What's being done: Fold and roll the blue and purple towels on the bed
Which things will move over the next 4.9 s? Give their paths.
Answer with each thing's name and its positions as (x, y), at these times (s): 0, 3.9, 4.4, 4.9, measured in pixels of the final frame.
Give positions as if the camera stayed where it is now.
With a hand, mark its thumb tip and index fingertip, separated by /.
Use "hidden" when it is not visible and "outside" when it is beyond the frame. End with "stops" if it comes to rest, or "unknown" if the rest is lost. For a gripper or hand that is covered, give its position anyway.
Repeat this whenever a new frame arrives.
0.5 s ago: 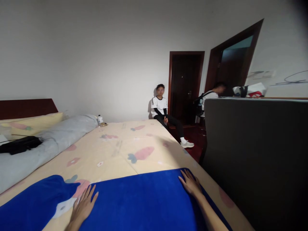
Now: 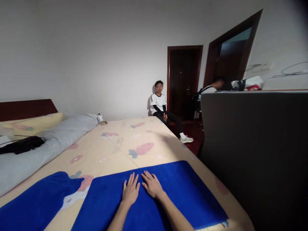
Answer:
blue towel: (149, 198) (149, 198) (147, 196) (141, 187)
left hand: (137, 183)/(136, 175) (145, 169)/(143, 166) (145, 164)/(143, 162) (130, 147)/(130, 146)

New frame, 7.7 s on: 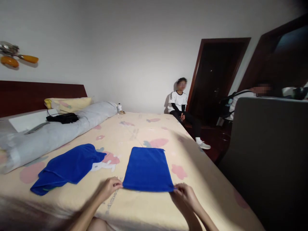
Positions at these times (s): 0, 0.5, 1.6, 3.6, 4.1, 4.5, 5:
blue towel: (148, 169) (148, 178) (148, 177) (148, 177) (148, 179) (149, 184) (148, 178)
left hand: (123, 184)/(122, 186) (119, 202)/(121, 203) (142, 173)/(144, 162) unknown
right hand: (173, 187)/(174, 190) (176, 208)/(175, 205) (149, 176)/(146, 166) unknown

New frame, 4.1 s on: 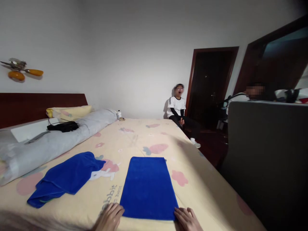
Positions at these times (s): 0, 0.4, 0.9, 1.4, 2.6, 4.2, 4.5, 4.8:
blue towel: (149, 187) (149, 192) (148, 186) (149, 187) (149, 190) (148, 193) (148, 192) (149, 190)
left hand: (115, 215)/(126, 212) (114, 222)/(120, 222) (119, 201)/(124, 193) (141, 218)/(145, 200) (119, 208)/(123, 203) (118, 204)/(121, 198) (118, 200)/(121, 192) (134, 202)/(138, 189)

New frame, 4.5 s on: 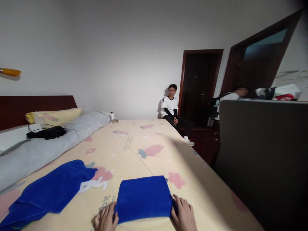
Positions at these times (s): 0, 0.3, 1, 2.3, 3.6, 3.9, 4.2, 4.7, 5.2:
blue towel: (144, 199) (145, 196) (144, 196) (144, 195) (140, 184) (142, 180) (162, 192) (183, 170) (204, 173)
left hand: (112, 212)/(115, 202) (129, 213)/(134, 197) (117, 218)/(126, 202) (117, 203)/(123, 194) (121, 195)/(124, 180) (125, 195)/(128, 185) (154, 222)/(154, 217) (153, 228)/(154, 210) (150, 228)/(155, 223)
right hand: (173, 204)/(172, 195) (158, 210)/(153, 195) (174, 212)/(165, 197) (168, 195)/(163, 188) (162, 188)/(157, 176) (163, 171)/(157, 166) (165, 168)/(159, 162) (188, 144)/(184, 143) (220, 189)/(213, 183)

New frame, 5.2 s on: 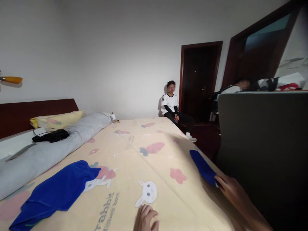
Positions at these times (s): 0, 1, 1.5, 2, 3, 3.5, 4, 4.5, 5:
blue towel: (204, 168) (210, 179) stops
blue towel: (57, 190) (59, 189) (55, 186) (132, 198) (143, 203) (139, 202) (143, 206) (143, 207) (145, 201)
left hand: (153, 223)/(158, 217) (66, 198)/(68, 193) (53, 173)/(53, 172) (160, 204)/(160, 205) (133, 210)/(134, 206) (114, 209)/(112, 216) (91, 208)/(93, 203) (118, 194)/(121, 187) (105, 188)/(107, 185)

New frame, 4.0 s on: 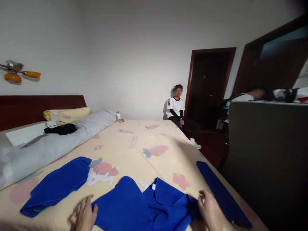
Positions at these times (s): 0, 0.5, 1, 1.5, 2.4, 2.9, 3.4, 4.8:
blue towel: (144, 207) (144, 209) (147, 203) (147, 191) (149, 190) stops
left hand: (93, 202)/(96, 197) (120, 192)/(123, 186) (108, 185)/(110, 181) (109, 167)/(109, 165) (107, 181)/(105, 174) (87, 208)/(89, 203) (108, 199)/(105, 188) (143, 185)/(143, 174)
right hand: (197, 194)/(195, 194) (165, 194)/(162, 193) (191, 172)/(192, 174) (191, 165)/(190, 163) (194, 188)/(193, 181) unknown

